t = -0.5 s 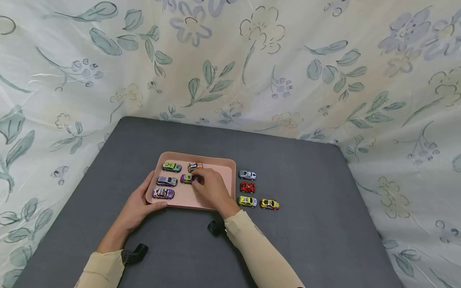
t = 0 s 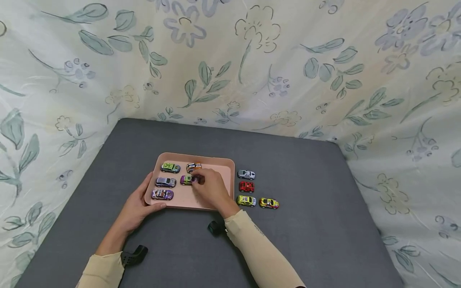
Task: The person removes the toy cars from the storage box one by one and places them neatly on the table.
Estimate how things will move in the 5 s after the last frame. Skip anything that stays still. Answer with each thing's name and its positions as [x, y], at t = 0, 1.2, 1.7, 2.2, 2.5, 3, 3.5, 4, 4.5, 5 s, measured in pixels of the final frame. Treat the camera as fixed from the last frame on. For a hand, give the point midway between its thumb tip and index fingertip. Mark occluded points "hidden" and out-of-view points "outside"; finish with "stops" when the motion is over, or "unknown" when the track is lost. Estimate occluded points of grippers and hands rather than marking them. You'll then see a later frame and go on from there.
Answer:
purple and green toy car: [189, 180] [196, 176] [206, 175] [217, 175] [222, 175] [230, 172] [240, 171] [252, 172] [265, 177] [267, 182]
right hand: [193, 179] [202, 176] [211, 175] [223, 175] [227, 175] [236, 173] [247, 173] [259, 173] [270, 178] [272, 183]

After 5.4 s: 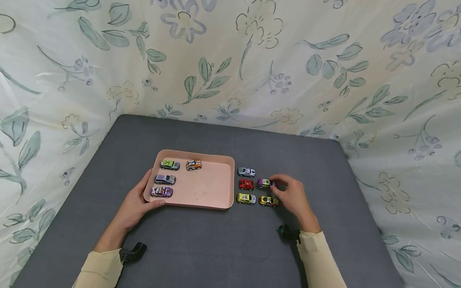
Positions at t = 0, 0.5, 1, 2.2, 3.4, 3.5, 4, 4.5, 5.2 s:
right hand: [271, 184] [272, 186] [271, 186] [267, 177] [220, 169] [218, 168] [210, 165] [202, 159] [193, 163]

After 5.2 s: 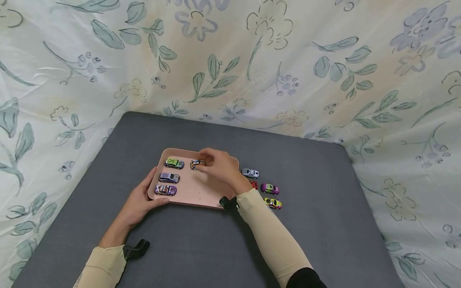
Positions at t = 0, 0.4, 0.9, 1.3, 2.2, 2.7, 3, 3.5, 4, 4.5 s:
orange and white toy car: [197, 164] [197, 164] [199, 164] [200, 165] [202, 164] [213, 165] [221, 163] [230, 166] [242, 168] [256, 166]
right hand: [198, 162] [199, 166] [201, 164] [201, 165] [203, 164] [214, 165] [222, 164] [231, 166] [244, 168] [259, 167]

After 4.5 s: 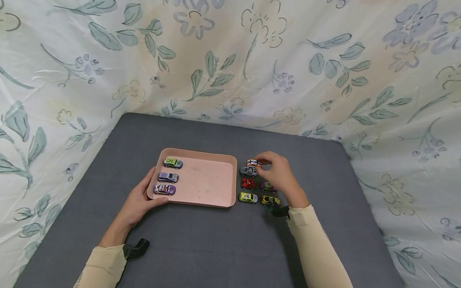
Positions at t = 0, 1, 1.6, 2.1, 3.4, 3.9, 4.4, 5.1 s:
orange and white toy car: [254, 163] [268, 172] stops
right hand: [257, 165] [271, 172] [270, 174] [271, 174] [227, 166] [205, 168] [189, 171] [171, 180]

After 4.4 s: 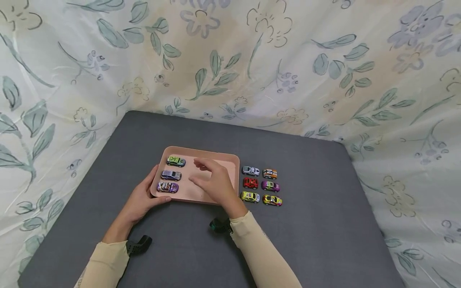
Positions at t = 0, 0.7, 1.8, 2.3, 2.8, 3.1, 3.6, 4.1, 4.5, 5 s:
purple and white toy car: [168, 187] [168, 187] [166, 185] [170, 182] [190, 175] [210, 173] [253, 170] [268, 181] [280, 184] [293, 193]
right hand: [192, 169] [174, 178] [169, 185] [174, 181] [195, 175] [214, 175] [255, 174] [270, 181] [285, 186] [299, 196]

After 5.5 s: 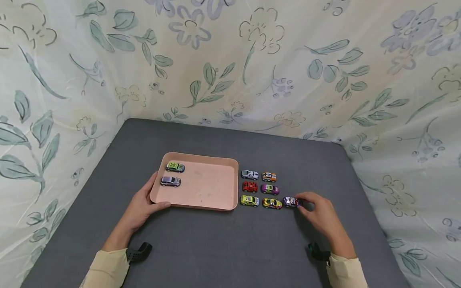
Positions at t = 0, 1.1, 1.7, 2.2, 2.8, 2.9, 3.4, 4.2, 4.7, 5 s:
right hand: [299, 203] [300, 205] [294, 193] [258, 178] [226, 170] [221, 169] [199, 170] [186, 173] [178, 177] [176, 178]

